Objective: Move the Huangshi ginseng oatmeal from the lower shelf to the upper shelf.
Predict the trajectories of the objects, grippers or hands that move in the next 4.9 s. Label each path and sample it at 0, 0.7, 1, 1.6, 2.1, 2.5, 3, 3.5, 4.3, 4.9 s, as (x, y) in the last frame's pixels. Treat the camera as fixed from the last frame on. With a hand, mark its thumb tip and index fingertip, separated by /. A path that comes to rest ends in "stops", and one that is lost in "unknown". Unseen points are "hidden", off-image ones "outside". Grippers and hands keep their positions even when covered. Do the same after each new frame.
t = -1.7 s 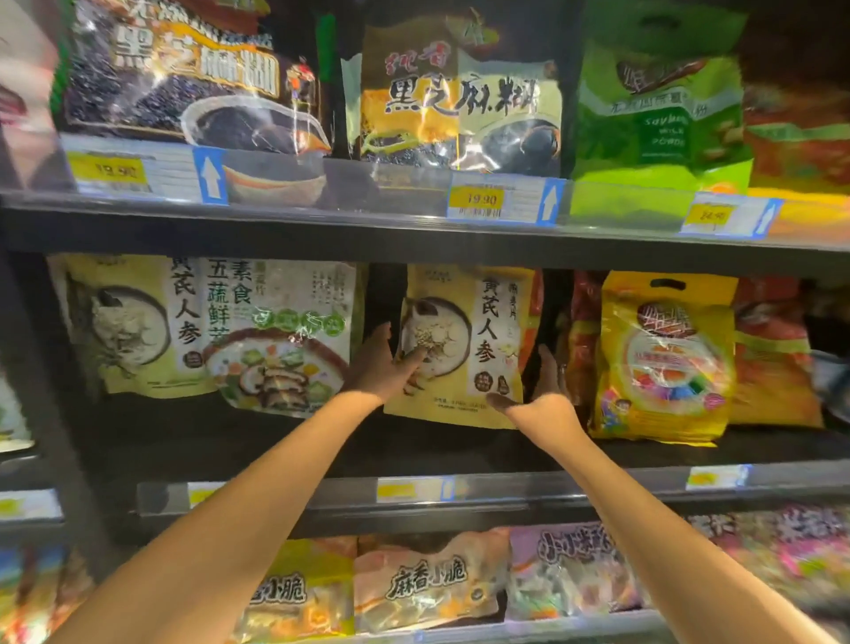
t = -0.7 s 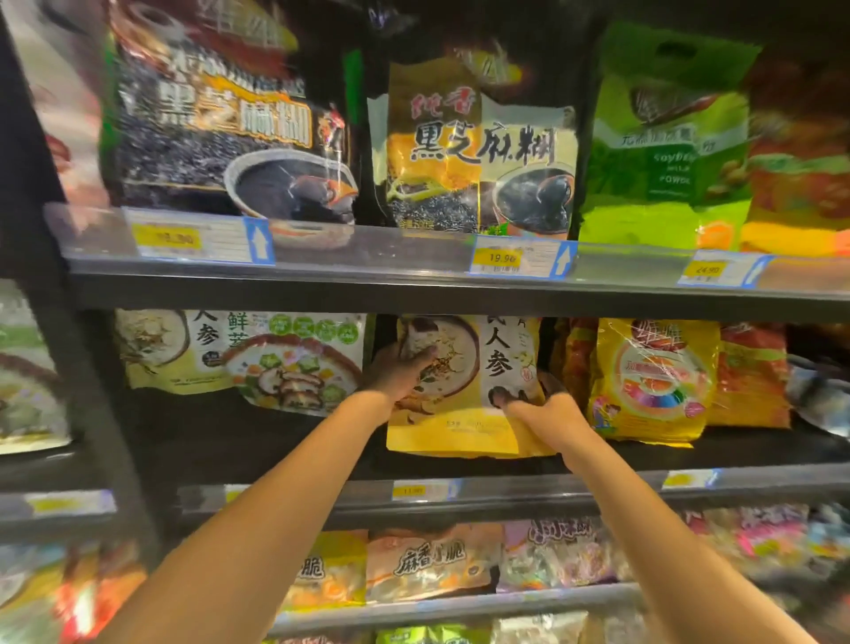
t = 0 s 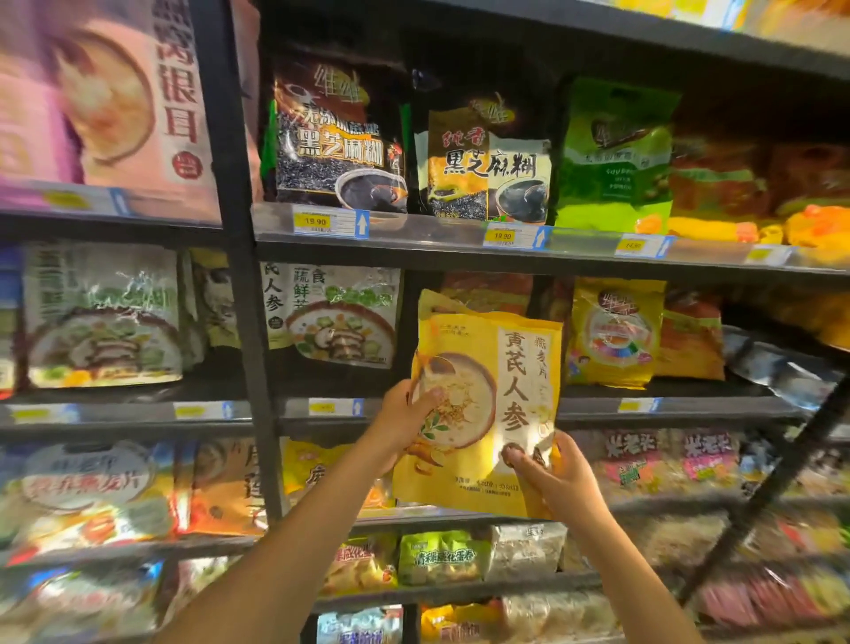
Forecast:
yellow ginseng oatmeal bag: (481, 405) (319, 513) (165, 526) (38, 440) (132, 351) (195, 321) (228, 318) (239, 312) (253, 308) (252, 304)
left hand: (437, 393)/(434, 393) (233, 518)/(235, 500) (42, 537)/(52, 511) outside (25, 334)/(53, 358) (124, 307)/(119, 330) (167, 330)/(168, 348) (188, 348)/(177, 358) (200, 362)/(207, 363) (155, 384)/(167, 355)
right hand: (510, 460)/(529, 444) (348, 599)/(376, 551) (160, 615)/(222, 535) (47, 491)/(68, 456) (124, 387)/(183, 350) (167, 351)/(241, 326) (194, 353)/(258, 347) (217, 359)/(252, 359) (240, 353)/(278, 319) (175, 372)/(222, 336)

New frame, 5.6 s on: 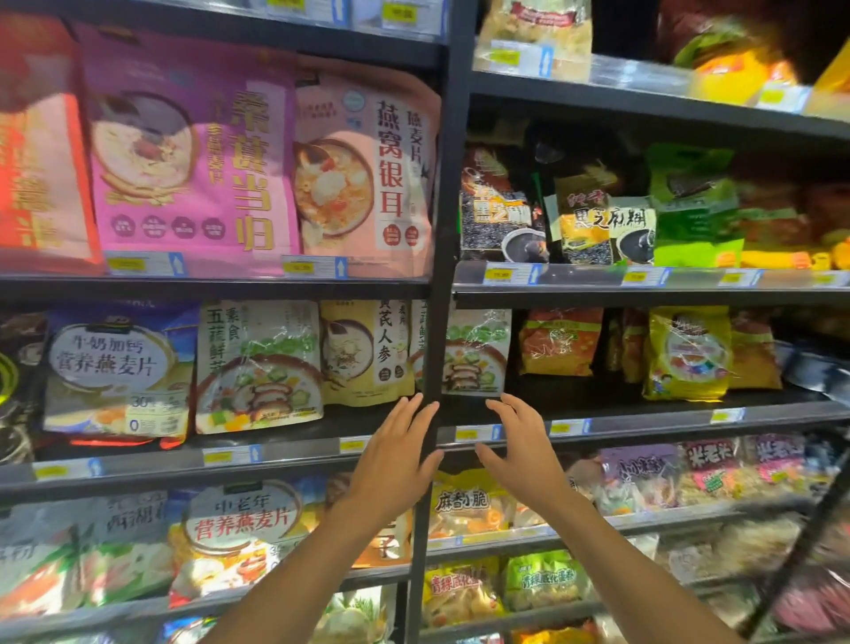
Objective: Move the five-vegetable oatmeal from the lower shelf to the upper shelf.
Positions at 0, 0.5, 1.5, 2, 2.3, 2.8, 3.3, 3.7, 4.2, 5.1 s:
white and green five-vegetable oatmeal bag: (467, 348) (467, 348) (464, 344) (489, 351) (522, 358) (524, 356) (552, 362) (584, 401) (564, 463) (262, 520)
left hand: (446, 444)/(437, 393) (537, 415)/(513, 378) (480, 396)/(457, 365) (480, 395)/(456, 377) (505, 383)/(466, 373) (500, 373)/(477, 360) (530, 368)/(511, 368) (555, 389)/(556, 404) (513, 471)/(516, 468) (144, 547)/(150, 524)
right hand: (480, 440)/(494, 398) (557, 421)/(560, 384) (500, 359)/(504, 364) (542, 380)/(537, 379) (576, 389)/(567, 382) (578, 372)/(573, 371) (613, 363)/(613, 374) (652, 408)/(649, 420) (657, 490)/(650, 499) (331, 591)/(359, 521)

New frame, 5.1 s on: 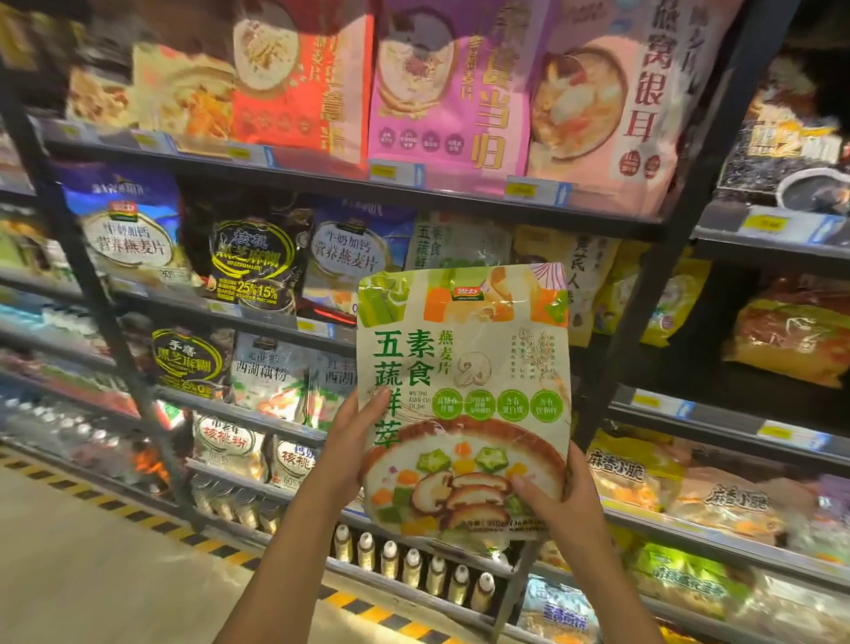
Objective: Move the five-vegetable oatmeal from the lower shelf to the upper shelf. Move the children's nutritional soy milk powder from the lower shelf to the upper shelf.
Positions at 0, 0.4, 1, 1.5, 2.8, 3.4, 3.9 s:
white and green five-vegetable oatmeal bag: (465, 402) (442, 333) (459, 274) (456, 286) stops
left hand: (392, 387)/(387, 376) (376, 328)/(378, 318) (403, 282)/(401, 261) (401, 282)/(405, 270) (395, 331)/(377, 298) (495, 368)/(485, 308) (811, 433)/(811, 361)
right hand: (511, 478)/(540, 435) (471, 399)/(504, 361) (473, 325)/(502, 309) (472, 334)/(493, 314) (490, 349)/(525, 318) (591, 399)/(618, 340) outside

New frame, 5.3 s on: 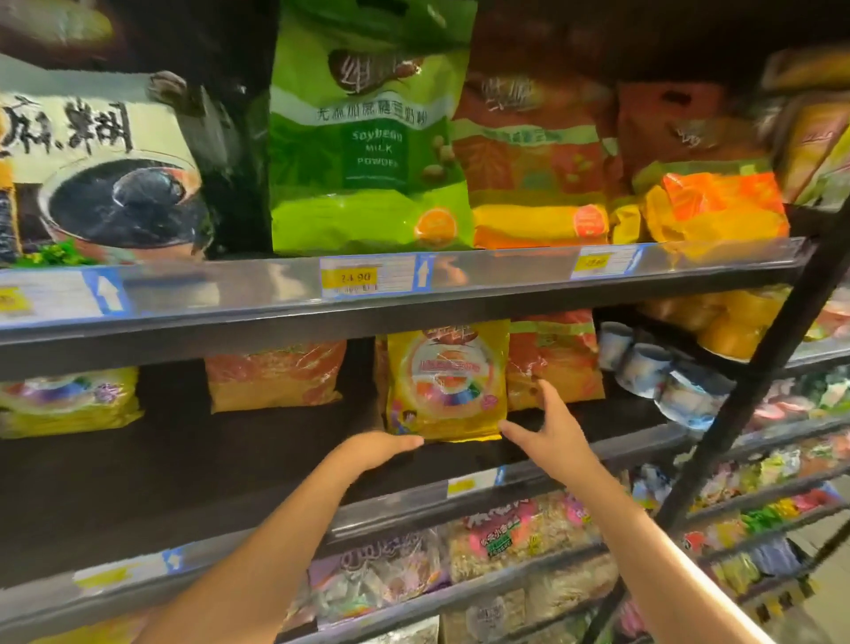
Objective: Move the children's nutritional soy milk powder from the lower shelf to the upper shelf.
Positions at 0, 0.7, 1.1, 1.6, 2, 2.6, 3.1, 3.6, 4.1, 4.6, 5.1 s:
yellow children's soy milk powder bag: (448, 376) (460, 394) (459, 385) (434, 416) (299, 480) outside outside (15, 404) (30, 395) outside outside
left hand: (428, 438)/(394, 420) (450, 458)/(441, 450) (448, 422)/(427, 422) (401, 446)/(386, 426) (240, 563)/(232, 511) outside outside outside outside outside outside
right hand: (498, 422)/(529, 389) (491, 408)/(506, 428) (493, 376)/(492, 366) (457, 401)/(448, 399) (324, 487)/(325, 455) (6, 643)/(43, 556) outside/(17, 463) (20, 436)/(42, 387) (38, 424)/(69, 376) (43, 445)/(100, 396) outside

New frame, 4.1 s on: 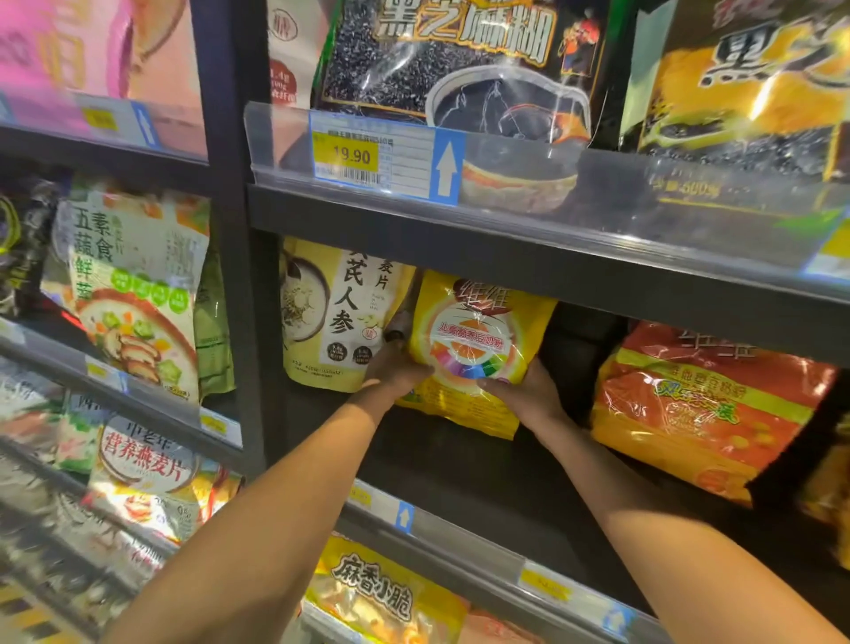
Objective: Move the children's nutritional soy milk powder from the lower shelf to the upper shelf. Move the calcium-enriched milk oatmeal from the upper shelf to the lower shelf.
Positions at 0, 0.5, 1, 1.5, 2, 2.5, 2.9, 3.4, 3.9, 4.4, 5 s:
left hand: (434, 370)/(410, 353) (430, 386)/(405, 352) (331, 511)/(326, 437) outside outside outside outside outside outside outside outside
right hand: (477, 381)/(501, 348) (498, 405)/(531, 379) (424, 521)/(462, 444) outside outside outside outside outside outside outside outside

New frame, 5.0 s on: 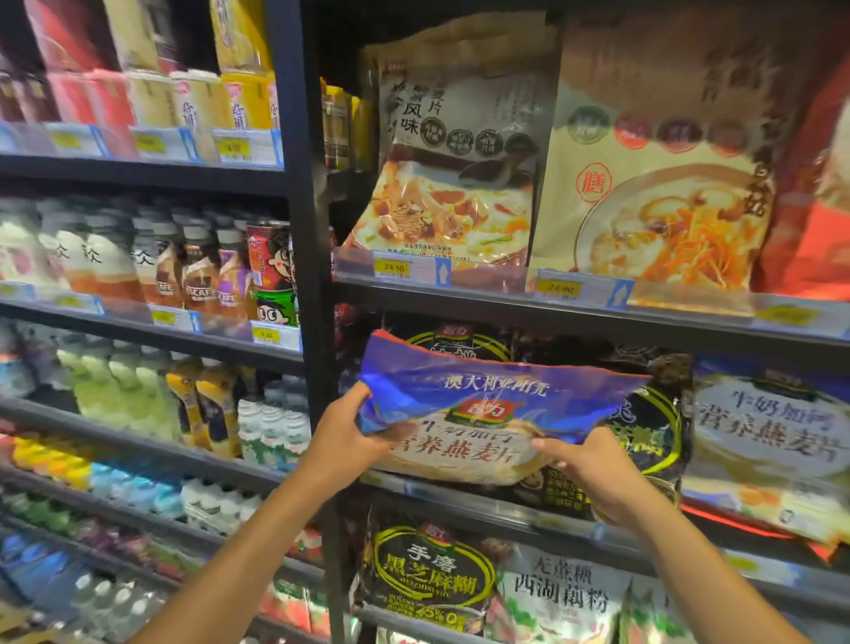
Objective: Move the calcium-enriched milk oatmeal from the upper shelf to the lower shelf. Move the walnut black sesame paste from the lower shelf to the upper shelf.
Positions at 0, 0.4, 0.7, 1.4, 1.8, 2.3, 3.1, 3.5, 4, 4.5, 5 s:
blue calcium milk oatmeal bag: (481, 414) (500, 373) (519, 360) (836, 403) outside outside outside stops
black walnut sesame paste bag: (631, 428) (631, 428) (631, 428) (631, 428) (631, 428) (631, 428) (631, 428) (631, 428) (631, 428) (590, 431) (582, 420)
left hand: (412, 430)/(406, 390) (432, 390)/(411, 346) (449, 376)/(427, 344) (726, 438)/(695, 397) outside outside/(831, 449) (773, 433)/(699, 411) (775, 442)/(736, 454) (596, 440)/(540, 403) (576, 483)/(516, 463) (553, 434)/(496, 406)
right hand: (535, 451)/(534, 445) (561, 411)/(567, 387) (615, 396)/(619, 374) (829, 550)/outside outside outside outside outside (817, 524)/(834, 481) (699, 529)/(707, 488) (679, 500)/(688, 468)

